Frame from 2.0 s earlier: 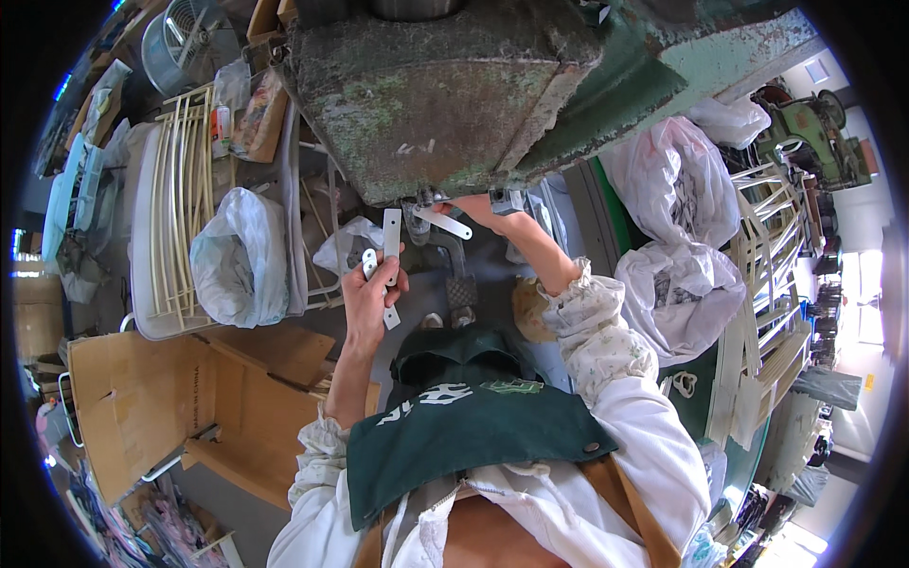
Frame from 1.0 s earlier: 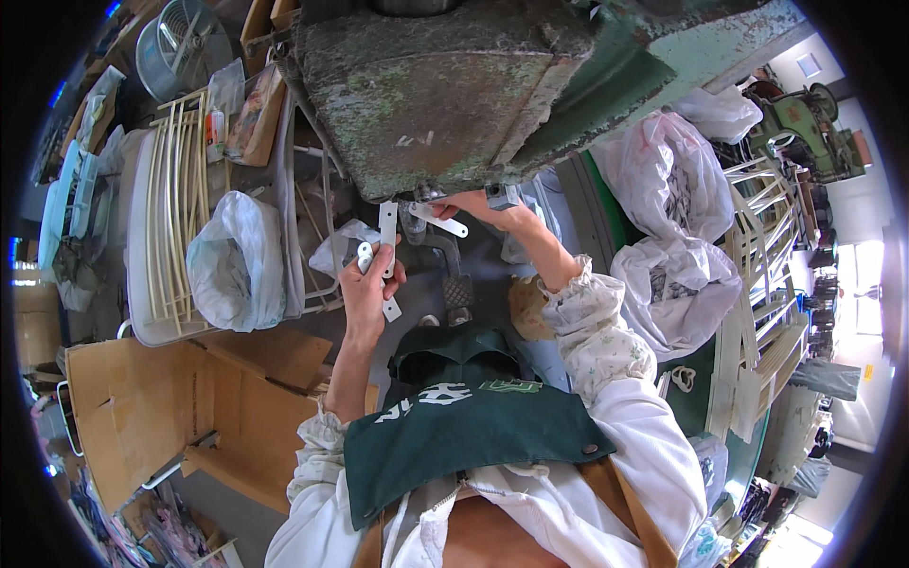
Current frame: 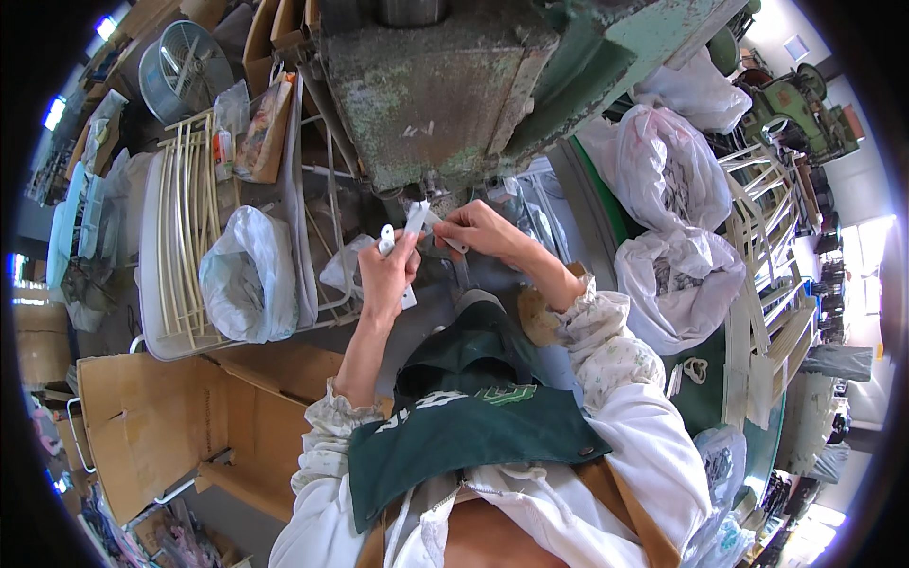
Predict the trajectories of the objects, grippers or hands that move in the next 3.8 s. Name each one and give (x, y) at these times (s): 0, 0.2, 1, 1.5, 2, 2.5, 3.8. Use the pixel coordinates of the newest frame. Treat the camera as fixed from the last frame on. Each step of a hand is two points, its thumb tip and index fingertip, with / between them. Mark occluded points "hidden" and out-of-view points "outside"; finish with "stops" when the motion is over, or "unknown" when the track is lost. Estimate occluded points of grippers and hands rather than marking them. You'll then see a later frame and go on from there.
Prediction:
white metal strip: (445, 231) (443, 233) (606, 156) hidden hidden hidden hidden
white metal strip: (413, 224) (411, 225) (582, 139) hidden hidden hidden hidden
small bunch of white metal strips: (395, 263) (387, 268) (387, 323) (419, 327) (462, 310) (623, 284) (588, 273)
white sack of metal strips: (677, 287) (677, 287) (677, 287) (677, 287) (678, 277) (679, 284) (699, 290)
left hand: (413, 234)/(422, 239) (407, 236)/(415, 242) (392, 278)/(409, 287) (439, 295)/(449, 307) (483, 281)/(490, 293) (630, 288)/(631, 282) (612, 272)/(609, 267)
right hand: (435, 228)/(444, 248) (436, 228)/(441, 250) (597, 170)/(580, 181) (661, 287)/(657, 269) (646, 295)/(649, 269) (636, 312)/(636, 279) (646, 296)/(647, 281)

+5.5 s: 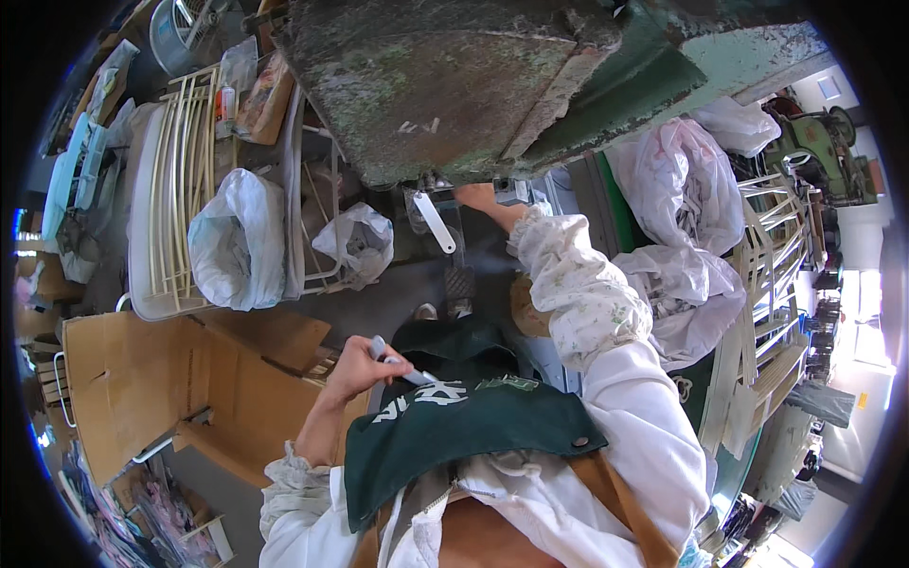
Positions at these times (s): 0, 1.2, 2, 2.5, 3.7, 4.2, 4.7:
small bunch of white metal strips: (398, 364) (371, 229) (363, 227) (407, 260) (389, 228) (387, 222) (400, 210)
white metal strip: (433, 222) (444, 224) (450, 211) hidden hidden hidden hidden
white metal strip: hidden hidden hidden (490, 220) (442, 214) stops
left hand: (410, 366)/(407, 366) (404, 212)/(406, 218) (398, 212)/(405, 219) (401, 245)/(412, 243) (377, 242)/(389, 237) (374, 236)/(389, 232) (400, 211)/(412, 208)
right hand: (450, 180)/(451, 171) (438, 218)/(441, 228) (465, 210)/(461, 223) (495, 211)/(491, 187) (460, 172)/(462, 167) (427, 187)/(428, 188) (436, 206)/(446, 212)

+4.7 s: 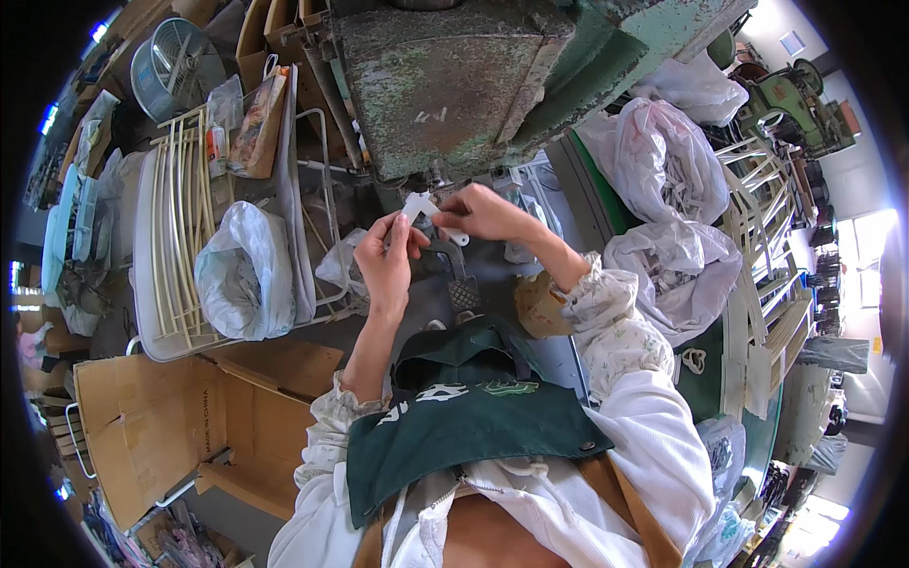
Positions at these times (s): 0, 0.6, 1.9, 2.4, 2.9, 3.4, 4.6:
hinged pair of white metal strips: hidden hidden hidden hidden (472, 261) (505, 234) hidden
left hand: (405, 218)/(416, 215) (405, 224)/(412, 234) (590, 266)/(568, 241) (474, 302)/(468, 296) (470, 265)/(470, 263) (511, 244)/(505, 239) (660, 264)/(648, 240)
right hand: (438, 212)/(447, 217) (450, 229)/(455, 245) (661, 320)/(667, 302) (558, 341)/(560, 326) (523, 351)/(521, 340) (521, 344)/(522, 331) (681, 299)/(682, 284)

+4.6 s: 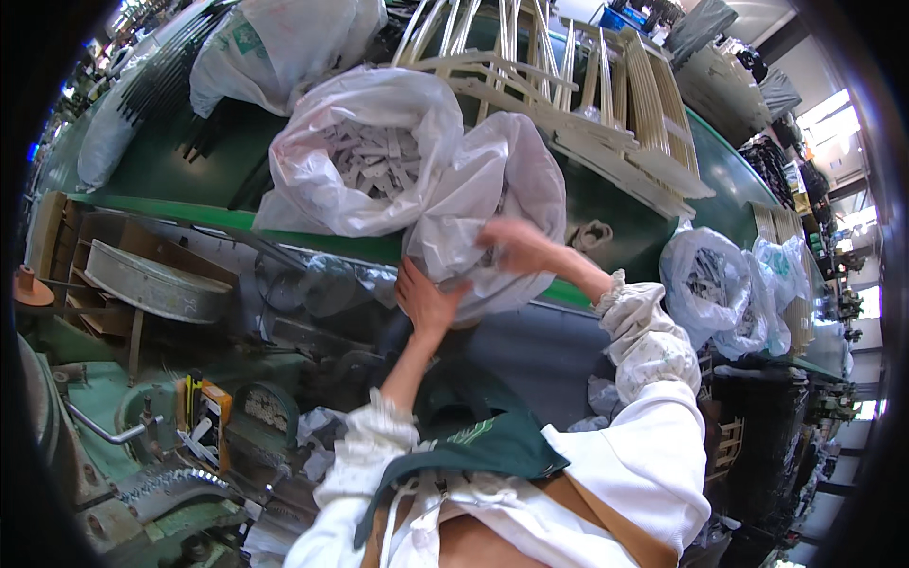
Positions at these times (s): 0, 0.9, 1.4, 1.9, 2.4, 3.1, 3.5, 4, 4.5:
stack of white metal strips: hidden hidden hidden (488, 256) (379, 448) (310, 475) (287, 460) hidden hidden
white metal strip: hidden hidden hidden hidden hidden (307, 484) (287, 486) stops
white sack of metal strips: (486, 216) (487, 209) (486, 211) (477, 236) stops
left hand: (449, 253)/(416, 246) (457, 287)/(442, 244) (461, 282)/(457, 256) (458, 237)/(471, 232) (357, 454)/(366, 442) (297, 487)/(301, 474) (274, 492)/(282, 480) (279, 486)/(293, 481) (311, 562)/(312, 558)
right hand: (506, 242)/(491, 231) (515, 245)/(514, 207) (513, 216)/(519, 205) (483, 229)/(475, 247) (372, 451)/(376, 455) (299, 484)/(305, 486) (279, 474)/(282, 469) (278, 400)/(267, 391) (289, 387)/(281, 381)

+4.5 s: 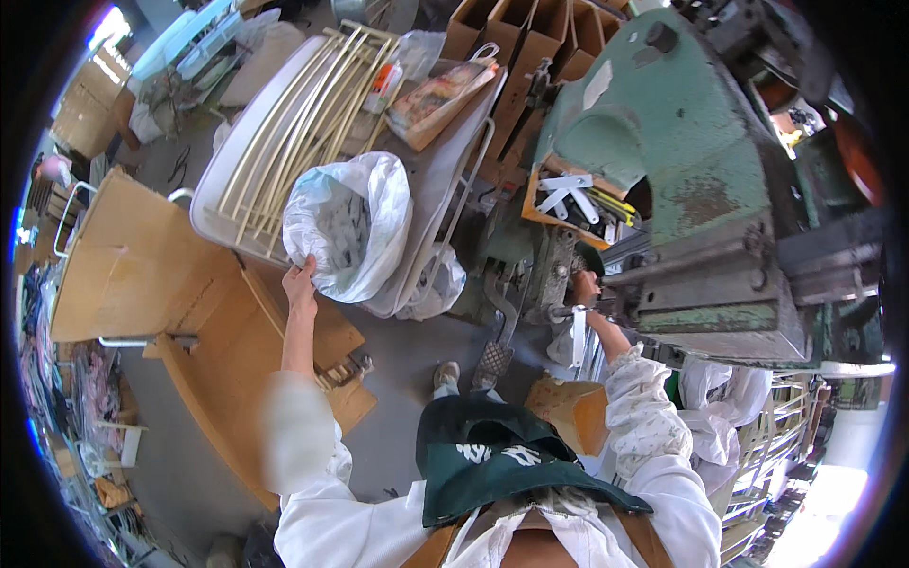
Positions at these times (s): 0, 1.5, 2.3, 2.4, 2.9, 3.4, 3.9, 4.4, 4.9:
stack of white metal strips: hidden hidden hidden hidden (514, 354) (557, 430) (592, 404) (597, 378) (594, 345)
bunch of white metal strips: hidden hidden (303, 223) (318, 226) (432, 355) (500, 421) (506, 389) (484, 405) (535, 297)
left hand: (311, 256)/(312, 256) (327, 229)/(329, 223) (303, 216)/(304, 214) (311, 225)/(314, 224) (426, 343)/(436, 333) (486, 409)/(517, 399) (526, 385)/(534, 382) (498, 404)/(496, 406) (561, 306)/(557, 311)
right hand: (568, 293)/(572, 284) (594, 310)/(593, 315) (580, 303)/(586, 302) (585, 311)/(590, 310) (505, 364)/(512, 334) (531, 423)/(529, 414) (572, 388)/(566, 377) (571, 370)/(574, 366) (573, 343)/(569, 356)

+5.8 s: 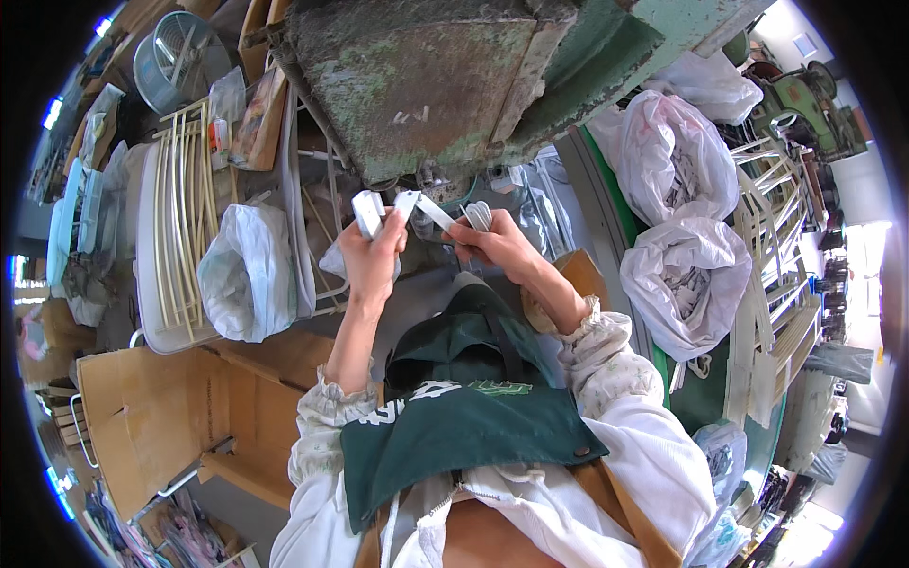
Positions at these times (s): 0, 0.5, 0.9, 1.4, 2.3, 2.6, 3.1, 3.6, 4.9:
stack of white metal strips: (477, 217) (484, 220) (484, 219) (481, 216) (457, 202) (452, 204) hidden hidden (472, 216)
bunch of white metal strips: (372, 219) (378, 217) (376, 227) (368, 229) (389, 249) (393, 243) (385, 252) (392, 250) (374, 235)
left hand: (397, 211)/(400, 213) (407, 210)/(408, 214) (404, 223)/(406, 227) (404, 221)/(403, 225) (395, 232)/(411, 226) (396, 220)/(411, 209) (389, 238)/(399, 236) (414, 234)/(422, 227) (406, 223)/(410, 228)
right hand: (454, 225)/(454, 239) (455, 230)/(454, 242) (457, 226)/(458, 239) (456, 227)/(460, 242) (435, 209)/(438, 219) (432, 211)/(442, 216) (454, 180)/(451, 171) (451, 176)/(450, 170) (445, 229)/(450, 240)

